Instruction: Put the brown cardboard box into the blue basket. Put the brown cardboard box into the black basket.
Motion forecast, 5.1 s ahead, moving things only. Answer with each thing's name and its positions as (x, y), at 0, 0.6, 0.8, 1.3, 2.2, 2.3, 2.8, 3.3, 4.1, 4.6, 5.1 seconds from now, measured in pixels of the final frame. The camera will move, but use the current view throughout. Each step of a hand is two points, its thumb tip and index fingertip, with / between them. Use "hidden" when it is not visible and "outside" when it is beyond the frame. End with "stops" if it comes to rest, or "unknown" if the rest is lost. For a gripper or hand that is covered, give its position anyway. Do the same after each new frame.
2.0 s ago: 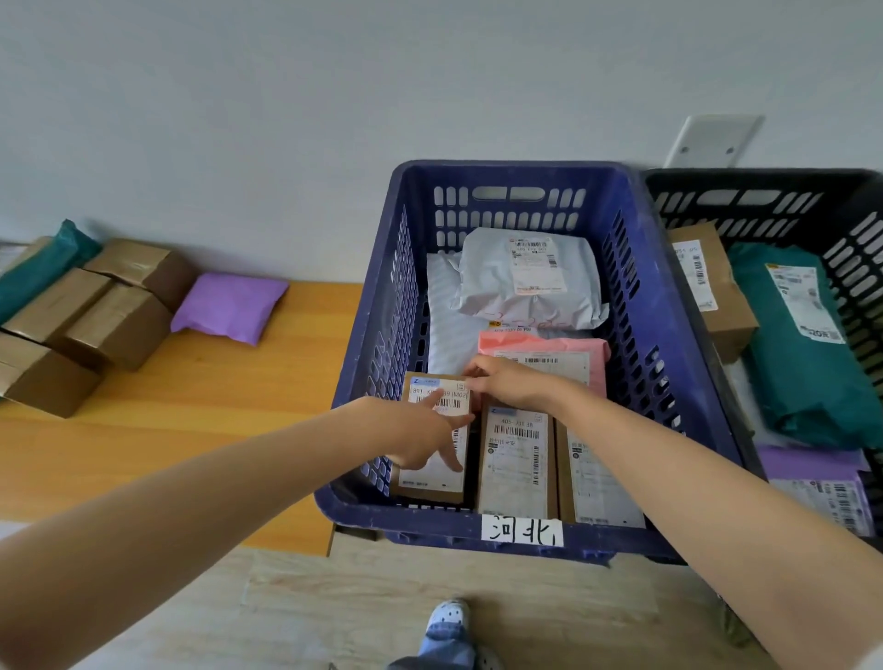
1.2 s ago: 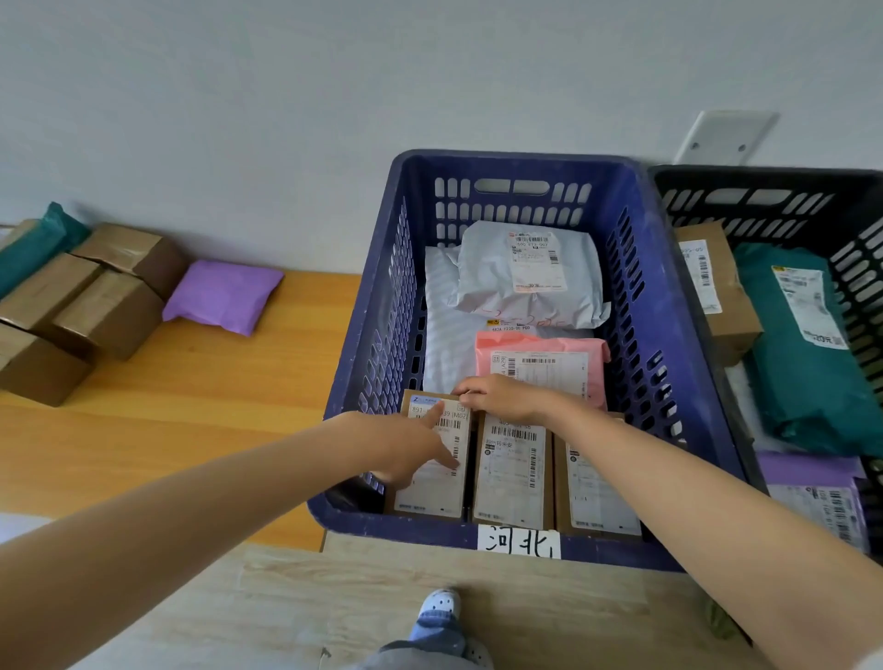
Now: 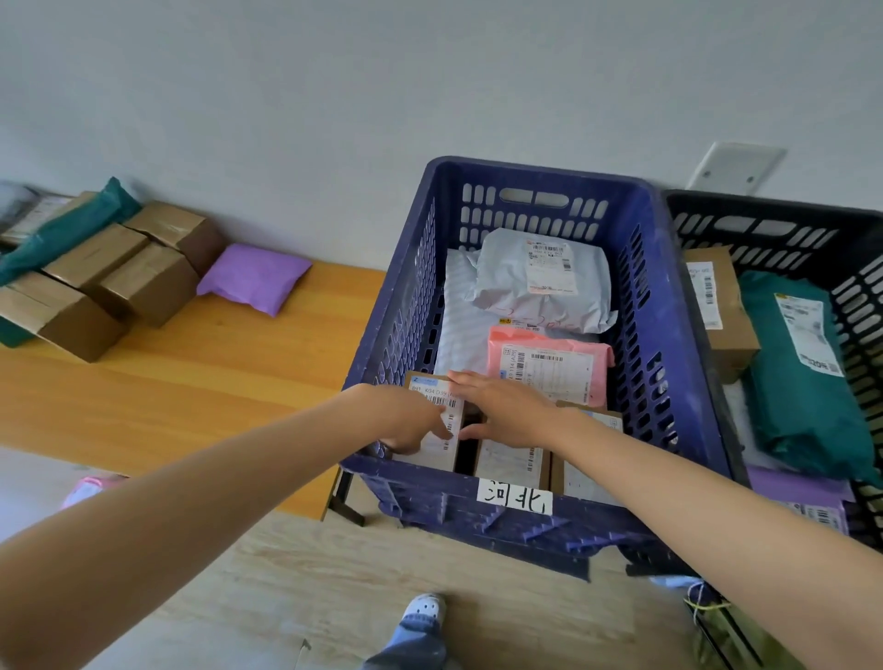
brown cardboard box with blue-marked label: (62, 316) (62, 316) (62, 316) (62, 316) (62, 316) (62, 316) (73, 316) (96, 323) (92, 306) (48, 254) (19, 205)
left hand: (412, 435)/(454, 428) (447, 365)/(447, 338) (394, 335)/(389, 301) (169, 324)/(174, 287) outside outside outside outside/(7, 289) outside outside outside
right hand: (456, 431)/(442, 379) (463, 379)/(461, 330) (421, 352)/(422, 303) (222, 320)/(235, 278) (52, 328)/(76, 307) (50, 325)/(73, 306) (66, 324)/(92, 313) (40, 316)/(96, 318) (24, 307)/(63, 305) outside outside

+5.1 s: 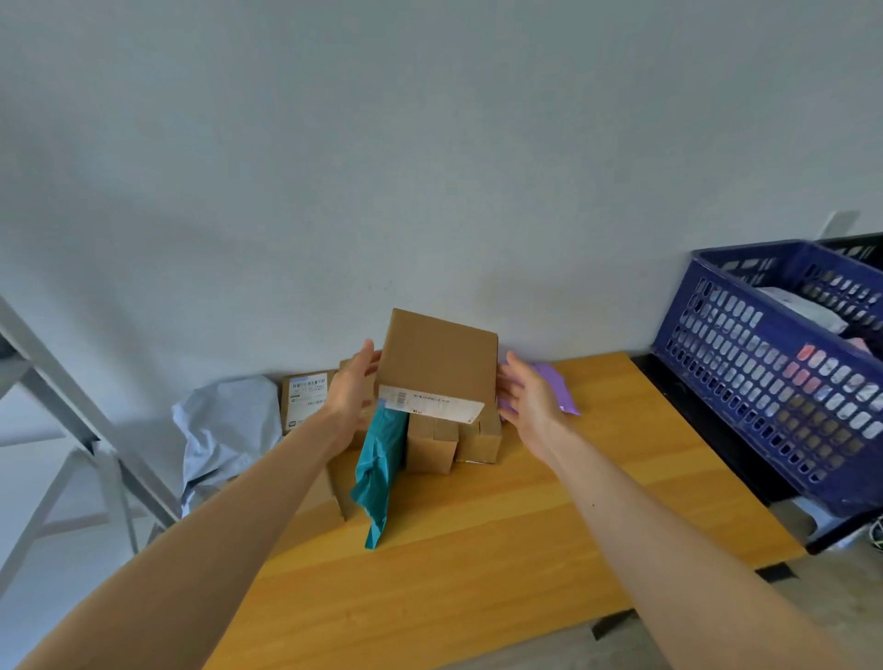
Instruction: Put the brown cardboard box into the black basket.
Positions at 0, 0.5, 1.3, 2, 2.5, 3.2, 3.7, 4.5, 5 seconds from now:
brown cardboard box with blue-marked label: (437, 366) (440, 360) (454, 355) (481, 355) (573, 367) (872, 455) outside outside outside
left hand: (369, 342)/(387, 352) (383, 338)/(397, 340) (436, 364)/(415, 338) (465, 374)/(449, 333) (575, 389)/(555, 339) outside outside outside outside
right hand: (501, 357)/(486, 367) (480, 366)/(499, 342) (468, 388)/(485, 347) (501, 389)/(519, 344) (609, 408)/(625, 362) outside outside outside outside

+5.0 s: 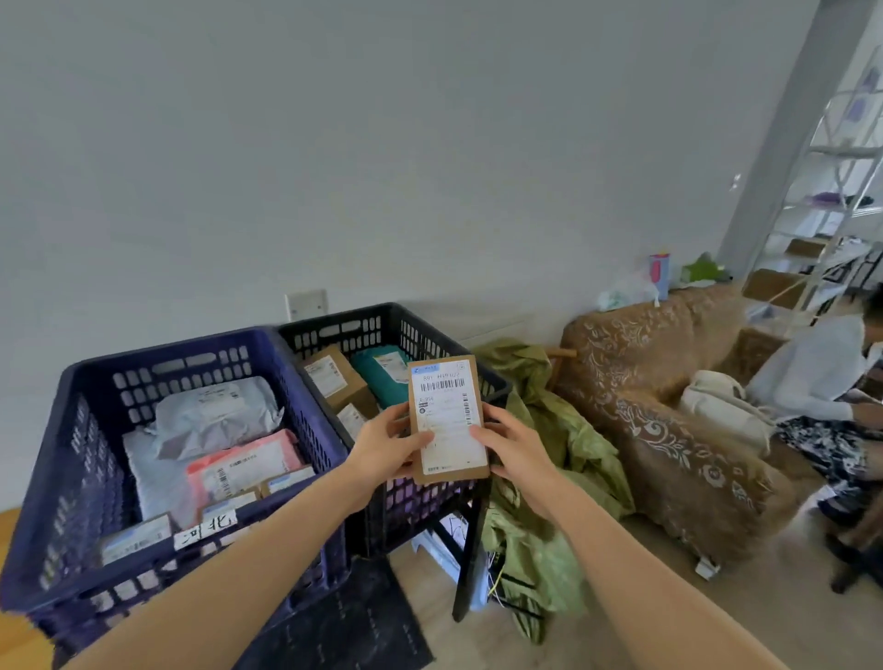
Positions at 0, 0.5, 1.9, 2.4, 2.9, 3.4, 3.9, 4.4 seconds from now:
brown cardboard box with blue-marked label: (448, 419) (458, 344) (431, 388) (435, 398) (433, 409) (417, 425) (418, 425) (405, 438)
left hand: (431, 431)/(417, 400) (433, 356)/(417, 340) (402, 408)/(386, 402) (412, 429)/(385, 402) (413, 438)/(392, 420) (399, 453)/(382, 431) (392, 448)/(427, 433) (377, 460)/(419, 444)
right hand: (468, 429)/(471, 404) (467, 359)/(466, 338) (439, 392)/(423, 382) (435, 397)/(419, 392) (430, 409)/(418, 404) (417, 428)/(403, 426) (432, 430)/(411, 431) (422, 442)/(402, 441)

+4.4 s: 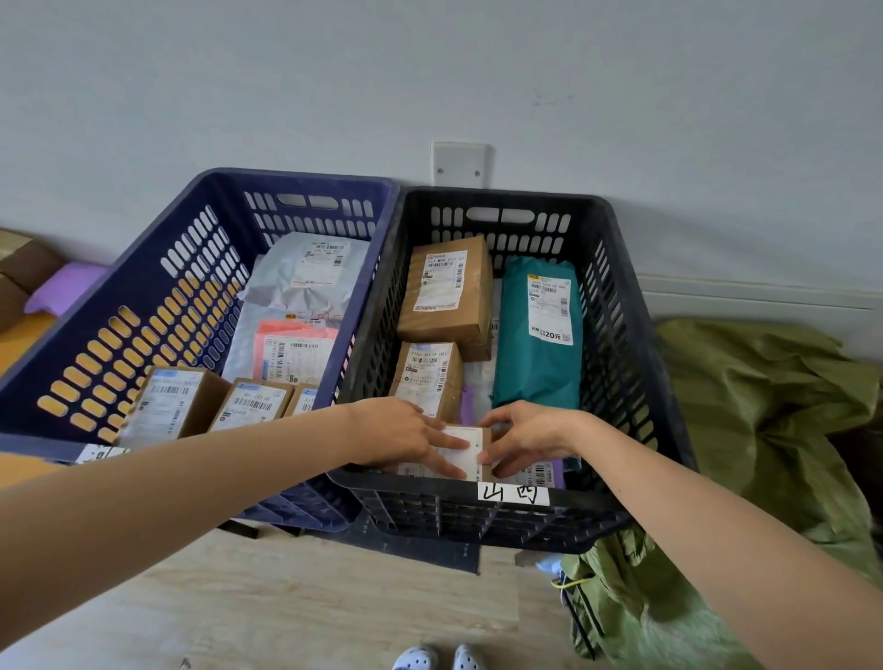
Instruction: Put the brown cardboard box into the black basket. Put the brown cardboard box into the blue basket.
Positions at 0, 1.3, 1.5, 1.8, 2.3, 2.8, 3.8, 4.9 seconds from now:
small taped brown cardboard box: hidden outside outside outside outside outside outside (27, 314)
left hand: (404, 449)/(472, 465) (169, 301)/(204, 259) (39, 285)/(70, 239) outside outside outside outside outside
right hand: (481, 463)/(470, 432) (298, 272)/(303, 252) (180, 253)/(183, 232) (18, 252)/(31, 232) outside outside outside outside/(9, 308)

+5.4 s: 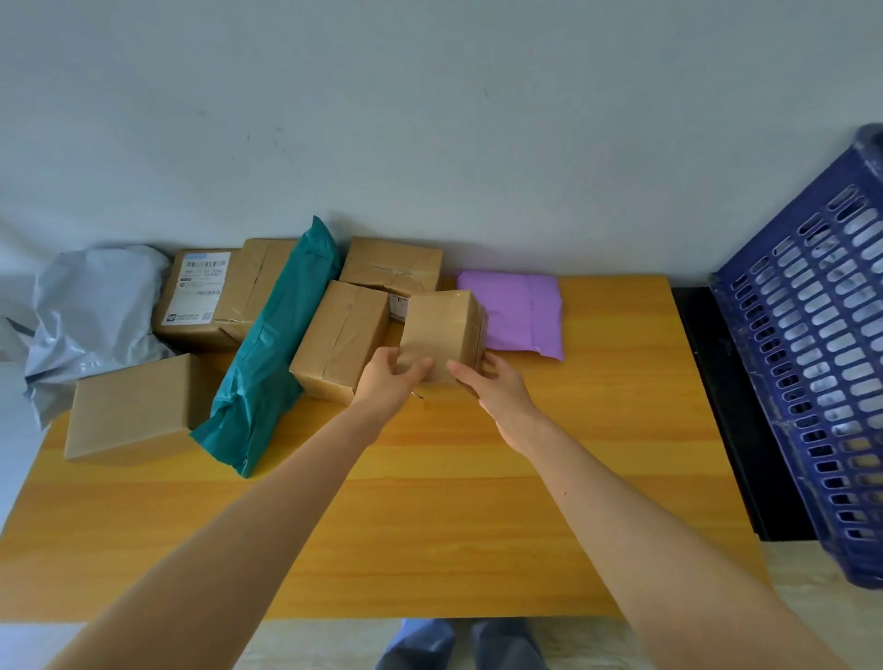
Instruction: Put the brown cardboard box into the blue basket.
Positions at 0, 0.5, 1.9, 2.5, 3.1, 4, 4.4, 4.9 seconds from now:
small taped brown cardboard box: (443, 337) (467, 309) (439, 389) (500, 292) (513, 284) outside outside outside
left hand: (428, 355)/(400, 345) (422, 322)/(436, 333) (423, 432)/(478, 318) (479, 310)/(451, 233) (483, 295)/(480, 234) outside outside outside
right hand: (445, 361)/(464, 350) (500, 333)/(493, 327) (462, 443)/(477, 326) (502, 335)/(550, 272) (540, 323)/(570, 249) outside outside outside

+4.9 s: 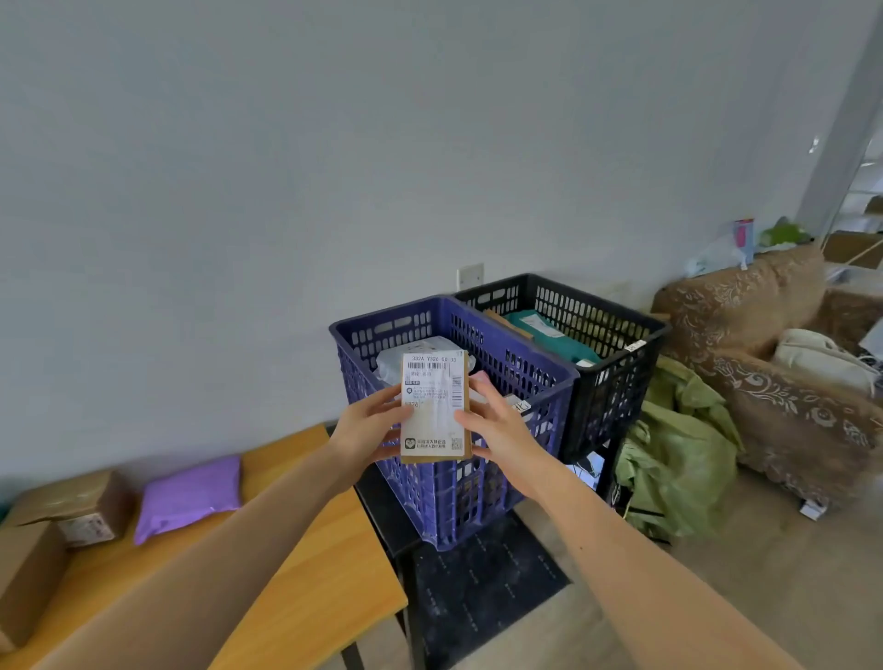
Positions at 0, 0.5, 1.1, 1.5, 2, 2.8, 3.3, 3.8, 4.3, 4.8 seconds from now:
small taped brown cardboard box: (435, 405) (438, 345) (430, 366) (417, 388) (416, 400) (416, 403) (418, 401) (416, 391) stops
left hand: (413, 407)/(408, 384) (420, 350)/(414, 331) (411, 372)/(410, 353) (401, 386)/(395, 378) (402, 399)/(379, 383) (403, 421)/(386, 386) (411, 414)/(395, 393) (389, 358)/(382, 330) (276, 390)/(267, 358) (72, 532)/(50, 490)
right hand: (454, 412)/(454, 379) (455, 356)/(453, 332) (440, 375)/(433, 359) (427, 394)/(420, 382) (426, 407)/(418, 394) (426, 417)/(403, 389) (427, 411)/(406, 383) (401, 363)/(392, 342) (303, 375)/(295, 357) (174, 482)/(174, 462)

